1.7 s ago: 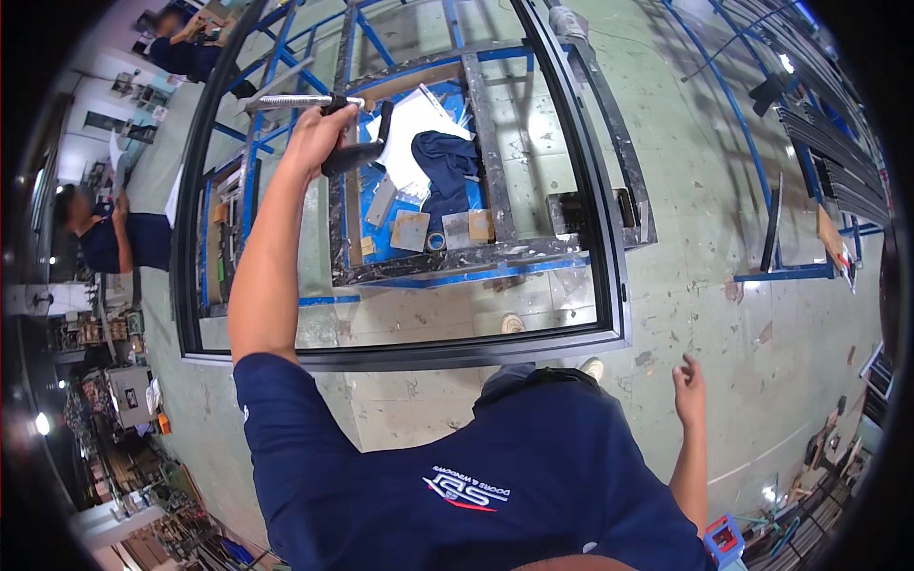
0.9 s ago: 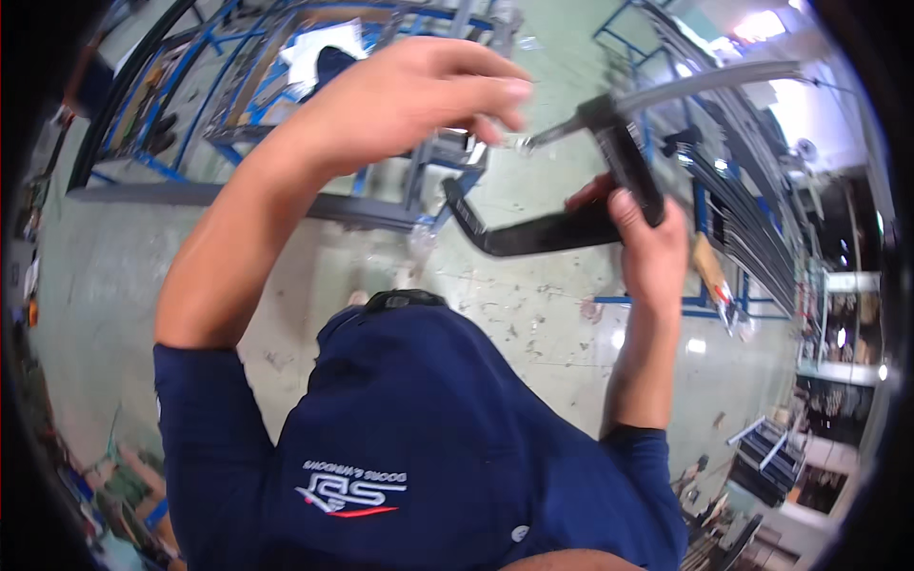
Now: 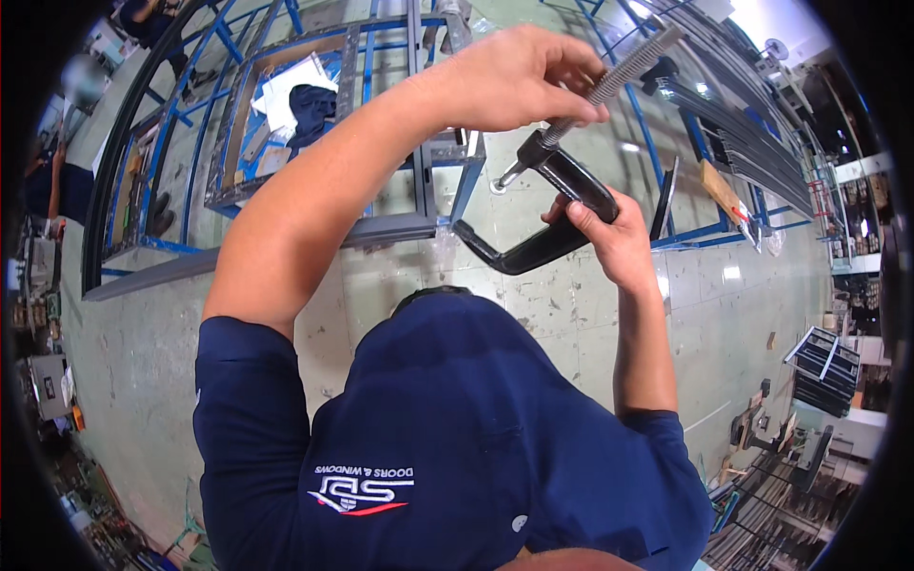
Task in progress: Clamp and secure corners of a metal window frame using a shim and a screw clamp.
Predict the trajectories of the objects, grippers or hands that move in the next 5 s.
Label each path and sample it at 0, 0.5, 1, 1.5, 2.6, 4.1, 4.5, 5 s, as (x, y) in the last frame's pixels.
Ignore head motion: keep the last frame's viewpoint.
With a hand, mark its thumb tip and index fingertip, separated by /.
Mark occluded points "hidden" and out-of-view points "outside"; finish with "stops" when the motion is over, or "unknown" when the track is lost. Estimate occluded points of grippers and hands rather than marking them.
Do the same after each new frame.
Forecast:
black C-clamp with steel screw: (571, 178) (571, 211) (600, 238) (573, 251) (585, 247) (563, 212) (498, 224) (484, 216)
light grey square shim plate: (271, 161) (271, 161) (282, 167) (287, 175) (276, 137) (441, 254) stops
left hand: (602, 119)/(606, 88) (281, 75)/(276, 73) (293, 162)/(278, 155) (315, 158)/(314, 161) (270, 149)/(268, 142) (425, 249)/(426, 240) stops
right hand: (568, 203)/(562, 205) (570, 228)/(567, 227) (585, 248)/(581, 252) (558, 256)/(557, 265) (573, 255)/(567, 262) (560, 229)/(552, 225) (497, 238)/(493, 233) (482, 230)/(479, 228)

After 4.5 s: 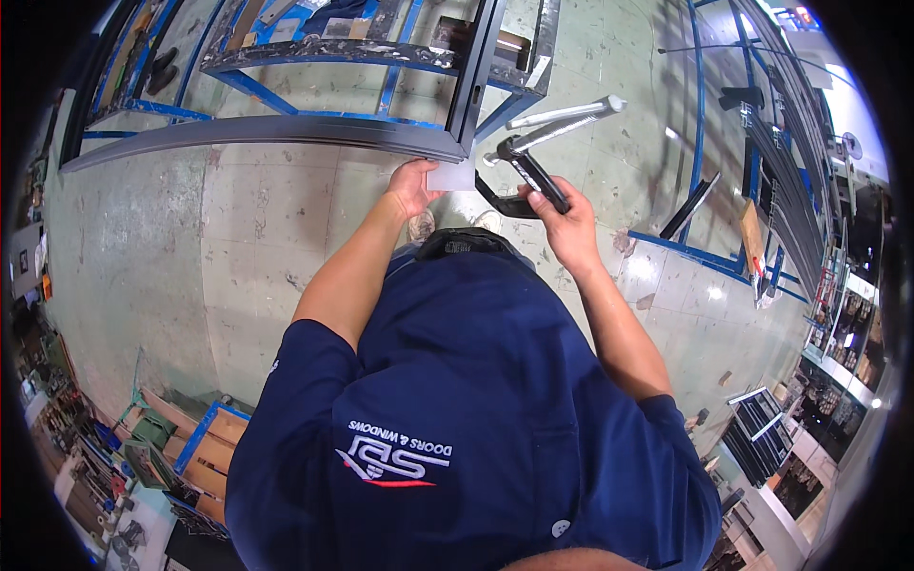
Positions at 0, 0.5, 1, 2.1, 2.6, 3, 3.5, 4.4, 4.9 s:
black C-clamp with steel screw: (537, 177) (525, 163) (517, 170) (613, 211) (607, 162) (621, 150) (616, 154) (603, 165) (599, 191)
light grey square shim plate: (451, 174) (449, 173) (452, 174) (342, 229) (457, 182) (485, 135) (492, 105) (501, 144) (497, 162)
left hand: (435, 161)/(442, 155) (433, 161)/(440, 155) (435, 161)/(444, 154) (321, 217)/(335, 209) (544, 65)/(580, 31) (624, 72)/(646, 52) (617, 29)/(639, 9) (616, 84)/(631, 59) (594, 90)/(593, 63)
right hand: (531, 193)/(527, 184) (518, 178)/(514, 173) (510, 184)/(505, 177) (606, 223)/(598, 222) (602, 177)/(599, 187) (606, 169)/(603, 181) (600, 169)/(596, 175) (603, 187)/(601, 199) (601, 210)/(601, 219)

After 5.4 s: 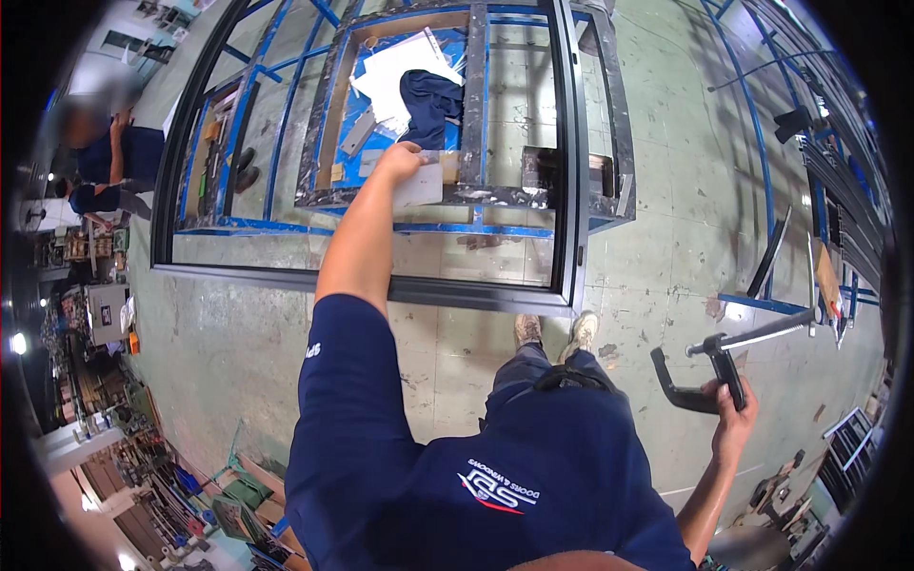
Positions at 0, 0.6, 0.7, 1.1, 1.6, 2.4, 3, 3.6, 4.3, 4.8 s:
black C-clamp with steel screw: (725, 371) (731, 374) (729, 365) (725, 378) (743, 338) (759, 337) (754, 331) (754, 316) (701, 335) (653, 314)
light grey square shim plate: (420, 183) (444, 186) (445, 186) (439, 179) (437, 226) (529, 343) (522, 349) (504, 366) (559, 293) (555, 298)
brown square shim: (450, 168) (450, 168) (456, 158) (454, 158) (487, 160) (581, 302) (563, 305) stops
left hand: (428, 158)/(420, 149) (452, 169)/(455, 153) (455, 172)/(460, 157) (438, 160)/(445, 155) (428, 194)/(436, 191) (528, 281)/(518, 283) (526, 291)/(488, 281) (489, 353)/(509, 360) (536, 288)/(542, 280) (531, 289)/(539, 280)
right hand: (722, 383)/(716, 386) (727, 384)/(722, 389) (724, 378)/(719, 382) (721, 387)/(715, 390) (741, 350)/(732, 357) (759, 346)/(754, 352) (752, 337)/(749, 341) (753, 327)/(746, 330) (701, 355)/(696, 350) (650, 329)/(647, 326)

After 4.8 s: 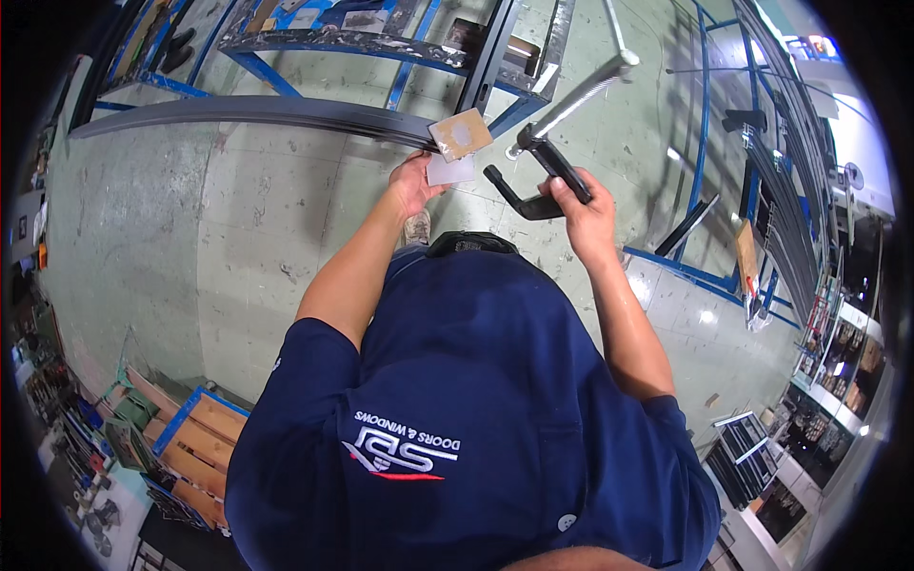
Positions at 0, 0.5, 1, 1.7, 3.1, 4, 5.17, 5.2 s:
black C-clamp with steel screw: (557, 166) (544, 165) (531, 160) (516, 160) (493, 151) (490, 146) (443, 141) (444, 140)
left hand: (427, 154)/(437, 148) (426, 152)/(441, 151) (426, 149)/(445, 150) (431, 153)/(451, 149) (439, 159)/(440, 148) (453, 151)/(467, 139) (441, 159)/(447, 151) (443, 158)/(449, 150)
right hand: (552, 179)/(549, 181) (540, 177)/(537, 172) (528, 172)/(528, 170) (513, 171)/(511, 167) (493, 169)/(492, 171) (479, 178)/(487, 150) (572, 59)/(514, 38) (590, 58)/(521, 44)

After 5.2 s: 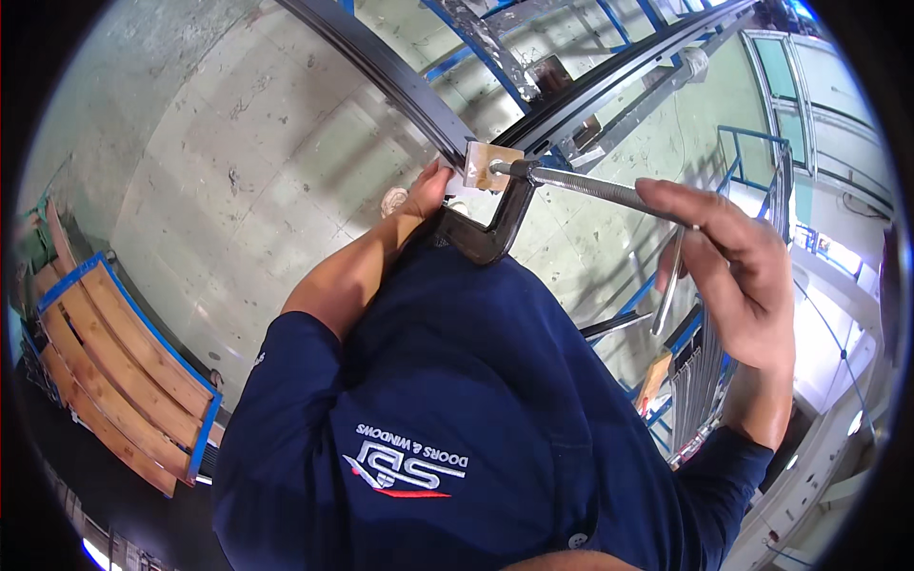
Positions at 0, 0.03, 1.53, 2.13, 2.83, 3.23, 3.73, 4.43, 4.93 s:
right hand: (681, 228)/(654, 171) (693, 237)/(656, 184) (694, 212)/(670, 173) (656, 207)/(660, 124) (655, 224)/(652, 131) (691, 212)/(667, 129) (626, 204)/(648, 190) (647, 302)/(670, 221) (618, 284)/(657, 220)

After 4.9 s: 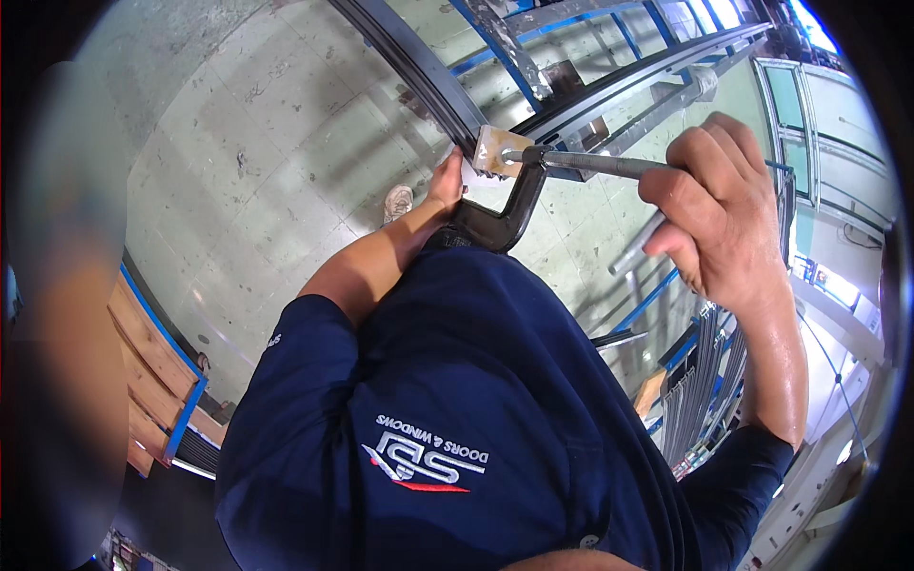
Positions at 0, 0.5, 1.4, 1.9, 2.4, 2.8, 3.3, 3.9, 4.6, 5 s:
black C-clamp with steel screw: (526, 191) (534, 188) (534, 188) (534, 188) (534, 188) (534, 188) (534, 188) (536, 202) (509, 166) (508, 165)
light grey square shim plate: (477, 178) (518, 183) stops
left hand: (455, 147)/(473, 157) (396, 113)/(406, 114) (421, 43)/(415, 60) (362, 34)/(410, 57) (424, 32)/(430, 50) (374, 61)/(389, 75) (334, 149)/(317, 154) (493, 169)/(486, 136) (508, 168)/(500, 154) (511, 163)/(507, 148)
right hand: (630, 250)/(667, 192) (741, 199)/(736, 131) (582, 102)/(578, 108) (563, 85)/(564, 106) (559, 90)/(566, 116) (540, 213)/(530, 204) (557, 351)/(557, 343) (655, 258)/(662, 242) (539, 225)/(527, 254) (491, 174)/(474, 171)

